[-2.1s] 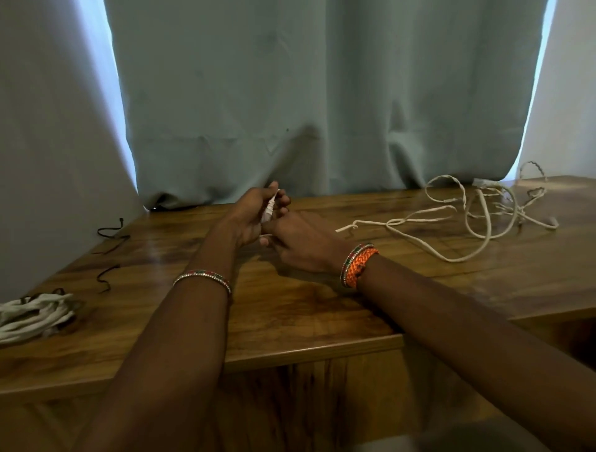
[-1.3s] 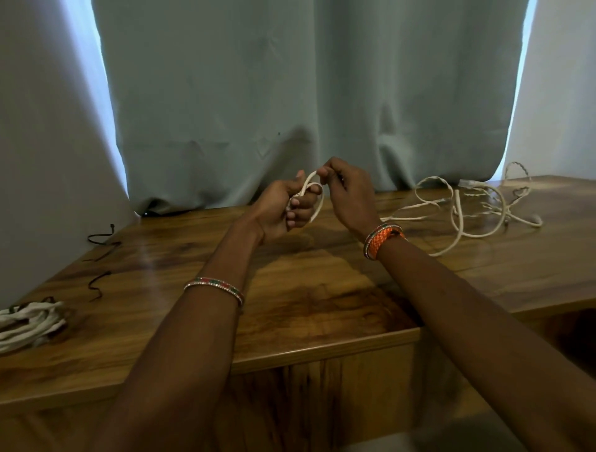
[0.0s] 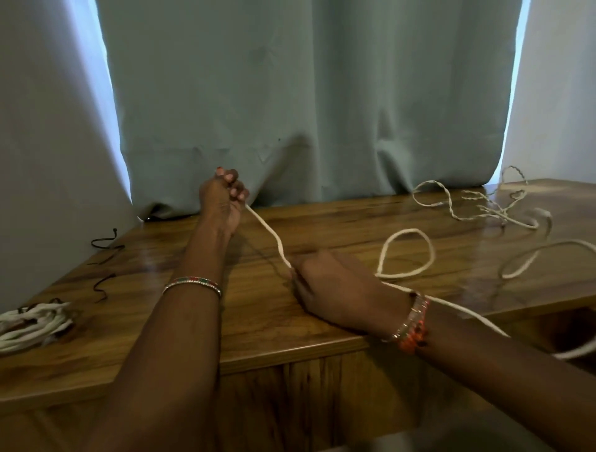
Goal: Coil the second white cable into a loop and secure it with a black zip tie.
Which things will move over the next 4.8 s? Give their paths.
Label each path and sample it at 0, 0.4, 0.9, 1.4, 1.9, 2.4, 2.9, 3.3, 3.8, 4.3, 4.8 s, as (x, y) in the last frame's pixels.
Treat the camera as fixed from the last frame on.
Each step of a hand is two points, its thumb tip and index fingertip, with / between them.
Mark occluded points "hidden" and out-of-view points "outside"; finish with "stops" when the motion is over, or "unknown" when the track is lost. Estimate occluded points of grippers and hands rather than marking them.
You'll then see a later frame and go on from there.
white ethernet cable: (272, 232) (265, 223) (294, 196) (315, 194) (284, 172) (286, 185) (291, 211) (286, 196) (320, 220) (286, 243) (293, 213)
left hand: (230, 183)/(225, 173) (268, 197)/(273, 204) (294, 204)/(304, 205) (307, 185)/(311, 200) (262, 171)/(271, 182) (269, 173)/(273, 184) (278, 190)/(277, 197) (268, 168)/(274, 178) (310, 193)/(320, 195) (283, 187)/(286, 201) (290, 199)/(290, 214)
right hand: (284, 267)/(289, 267) (271, 223)/(269, 223) (309, 153)/(307, 156) (347, 189)/(338, 179) (362, 173)/(370, 164) (330, 204)/(331, 200) (289, 187)/(276, 183) (294, 218)/(301, 220) (302, 244)/(300, 240) (293, 263)/(300, 258) (304, 198)/(309, 208)

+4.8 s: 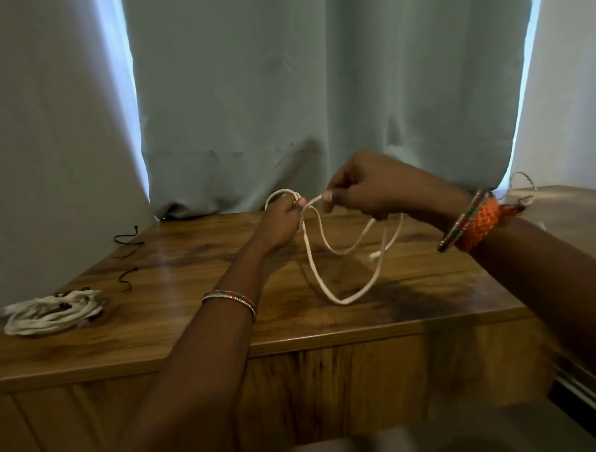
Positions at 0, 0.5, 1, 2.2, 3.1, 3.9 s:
white ethernet cable: (307, 212) (308, 205) (322, 204) (280, 209) (277, 251) (294, 229)
left hand: (304, 200)/(303, 214) (304, 197)/(317, 203) (311, 179)/(310, 198) (269, 195)/(276, 202) (279, 204)/(280, 218) (298, 217)/(307, 228)
right hand: (320, 197)/(324, 207) (317, 161)/(317, 160) (374, 173)/(360, 168) (290, 212)/(281, 220) (281, 260)/(282, 252) (304, 221)/(297, 218)

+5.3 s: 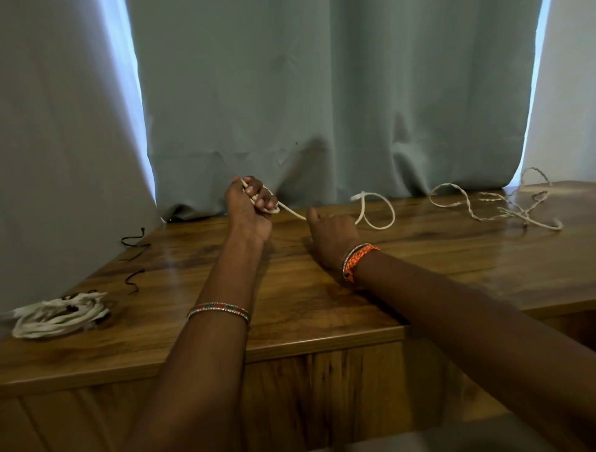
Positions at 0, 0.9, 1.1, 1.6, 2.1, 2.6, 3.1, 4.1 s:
white ethernet cable: (268, 198) (276, 225) (271, 222) (279, 224) (288, 223) (302, 216) (323, 194) (297, 209)
left hand: (246, 180)/(250, 182) (266, 190)/(274, 202) (256, 192)/(272, 200) (273, 192)/(273, 196) (288, 193)/(292, 206) (303, 199)/(310, 203) (312, 167)/(318, 182) (290, 178)/(300, 202)
right hand: (310, 231)/(312, 214) (306, 255)/(297, 252) (308, 281)/(294, 273) (292, 267)/(299, 269) (306, 219)/(290, 221) (318, 190)/(311, 196) (358, 192)/(354, 181) (299, 225)/(293, 210)

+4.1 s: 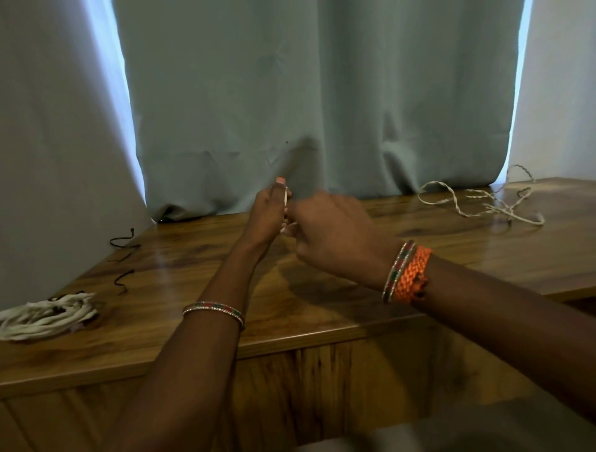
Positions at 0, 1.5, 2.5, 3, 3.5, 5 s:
white ethernet cable: (285, 207) (275, 188) (285, 216) (260, 222) (71, 218) (249, 192)
black zip tie: (120, 280) (120, 280) (120, 280) (120, 280) (120, 280) (248, 204)
left hand: (279, 177)/(289, 200) (260, 175)/(273, 193) (259, 179)/(275, 202) (236, 185)/(246, 205) (27, 175)/(50, 198) (205, 172)/(216, 175)
right hand: (287, 223)/(281, 207) (285, 188)/(269, 214) (294, 204)/(293, 204) (291, 191)/(285, 207) (148, 256)/(114, 253) (253, 204)/(254, 213)

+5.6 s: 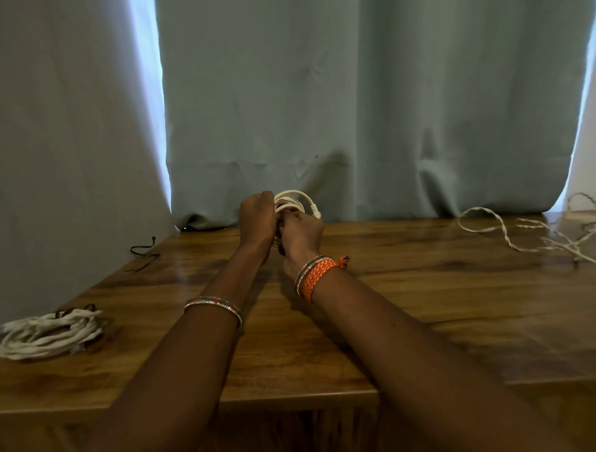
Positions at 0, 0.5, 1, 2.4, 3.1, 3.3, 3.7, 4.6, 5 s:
white ethernet cable: (293, 207) (262, 219) (288, 238) (307, 249) (304, 247) (299, 252) (297, 245) (290, 247) (287, 249)
black zip tie: hidden hidden (284, 198) (310, 224) (305, 217) (300, 218) (290, 212) (288, 215) (289, 220)
left hand: (267, 197)/(278, 210) (246, 203)/(253, 211) (284, 197)/(290, 203) (303, 216)/(306, 219) (302, 214)/(302, 221) (301, 217)/(303, 223) (290, 209)/(289, 210) (283, 207)/(286, 217) (290, 208)/(288, 212)
right hand: (283, 217)/(277, 216) (262, 216)/(259, 218) (300, 200)/(292, 201) (295, 201)/(307, 190) (297, 204)/(297, 217) (294, 212)/(299, 215) (293, 199)/(293, 207) (289, 204)/(289, 207) (290, 212)/(291, 211)

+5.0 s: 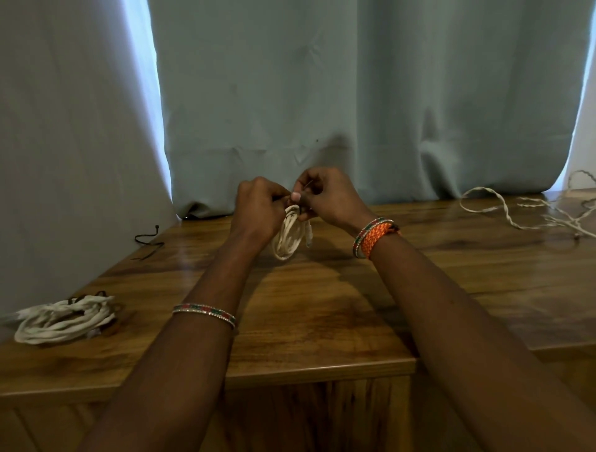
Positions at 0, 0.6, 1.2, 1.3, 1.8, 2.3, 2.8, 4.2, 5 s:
white ethernet cable: (292, 232) (297, 235) (288, 227) (290, 229) (296, 226) (309, 217) (311, 215) (341, 226) (331, 220)
black zip tie: (293, 203) (307, 203) (289, 186) (293, 189) (310, 188) (320, 181) (317, 179) (346, 189) (345, 177)
left hand: (294, 191)/(292, 195) (307, 197)/(307, 196) (286, 189)/(286, 195) (292, 184)/(291, 195) (304, 185)/(308, 188) (314, 192)/(318, 194) (320, 185)/(320, 189) (347, 199)/(347, 191) (338, 193)/(339, 183)
right hand: (293, 195)/(295, 194) (313, 180)/(309, 186) (301, 166)/(297, 173) (290, 177)/(289, 182) (309, 174)/(312, 178) (317, 170)/(324, 182) (325, 163)/(317, 162) (347, 173)/(347, 170) (350, 171)/(353, 167)

